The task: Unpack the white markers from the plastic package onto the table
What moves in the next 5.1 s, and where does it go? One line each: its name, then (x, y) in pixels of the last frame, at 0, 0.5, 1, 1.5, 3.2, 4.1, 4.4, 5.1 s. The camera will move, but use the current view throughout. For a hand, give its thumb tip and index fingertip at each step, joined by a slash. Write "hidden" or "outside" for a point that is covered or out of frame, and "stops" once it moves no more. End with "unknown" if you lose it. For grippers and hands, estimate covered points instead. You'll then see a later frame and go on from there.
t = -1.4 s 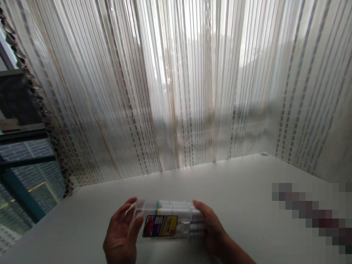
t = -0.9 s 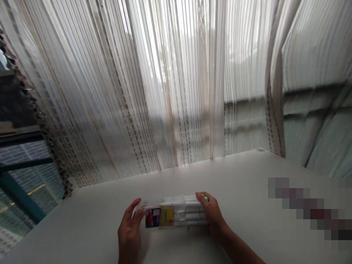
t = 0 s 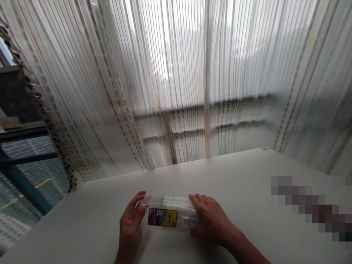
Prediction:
clear plastic marker package with colorful label: (164, 215) (149, 209) (149, 201) (156, 203) (147, 196) stops
bunch of white markers with colored ends: (186, 212) (191, 214) (196, 205) (194, 201) (193, 215) (189, 234) (187, 236) (186, 239)
left hand: (143, 204)/(142, 197) (127, 198)/(125, 193) (135, 196)/(130, 193) (147, 205)/(143, 196) unknown
right hand: (196, 232)/(188, 204) (206, 227)/(198, 211) (198, 219)/(198, 191) (190, 216)/(193, 193) (191, 214)/(194, 201) (194, 210)/(191, 205) (195, 216)/(192, 205) (192, 206)/(190, 205)

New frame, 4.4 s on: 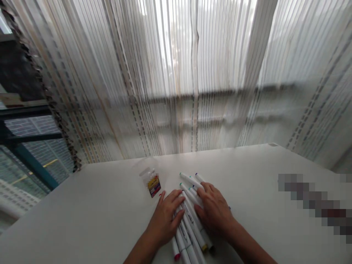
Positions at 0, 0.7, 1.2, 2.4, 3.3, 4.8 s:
white marker with green ends: (197, 186) (195, 189) (183, 204) (182, 191) (186, 186) (188, 189)
left hand: (182, 209)/(188, 200) (181, 203)/(182, 192) (176, 200)/(176, 199) (164, 192)/(165, 187) (151, 182)/(141, 174) (148, 182)/(147, 177)
right hand: (198, 204)/(196, 194) (197, 195)/(194, 193) (185, 213)/(187, 214) (201, 187)/(194, 187) (202, 186)/(199, 185) (191, 194)/(187, 184)

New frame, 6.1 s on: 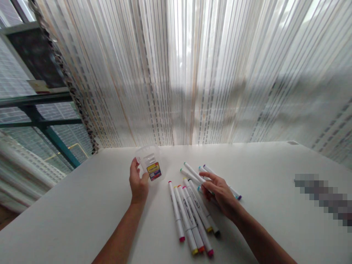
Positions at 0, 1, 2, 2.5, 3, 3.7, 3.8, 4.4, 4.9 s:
white marker with green ends: (199, 177) (194, 182) (186, 167) (185, 184) (184, 184) (185, 180) (186, 180) (188, 180) (186, 176)
left hand: (147, 171)/(139, 157) (180, 180)/(182, 184) (168, 154)/(162, 152) (176, 179)/(173, 179) (175, 177)/(170, 174) (173, 175)/(170, 172) (174, 175)/(171, 172) (177, 177)/(172, 172) (171, 174)/(171, 169)
right hand: (203, 182)/(199, 174) (202, 176)/(206, 183) (210, 164)/(208, 169) (199, 178)/(199, 184) (197, 179)/(197, 186) (200, 178)/(201, 189) (201, 178)/(200, 186) (197, 181)/(197, 185) (200, 178)/(197, 185)

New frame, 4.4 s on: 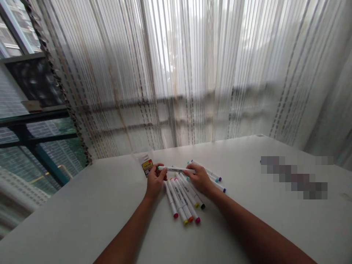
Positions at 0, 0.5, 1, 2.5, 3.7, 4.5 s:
left hand: (167, 167)/(163, 166) (162, 165)/(162, 163) (168, 167)/(163, 166) (158, 164)/(157, 164) (161, 165)/(160, 163) (158, 164)/(159, 163)
right hand: (184, 170)/(185, 174) (186, 167)/(185, 173) (182, 171)/(181, 175) (191, 162)/(188, 167) stops

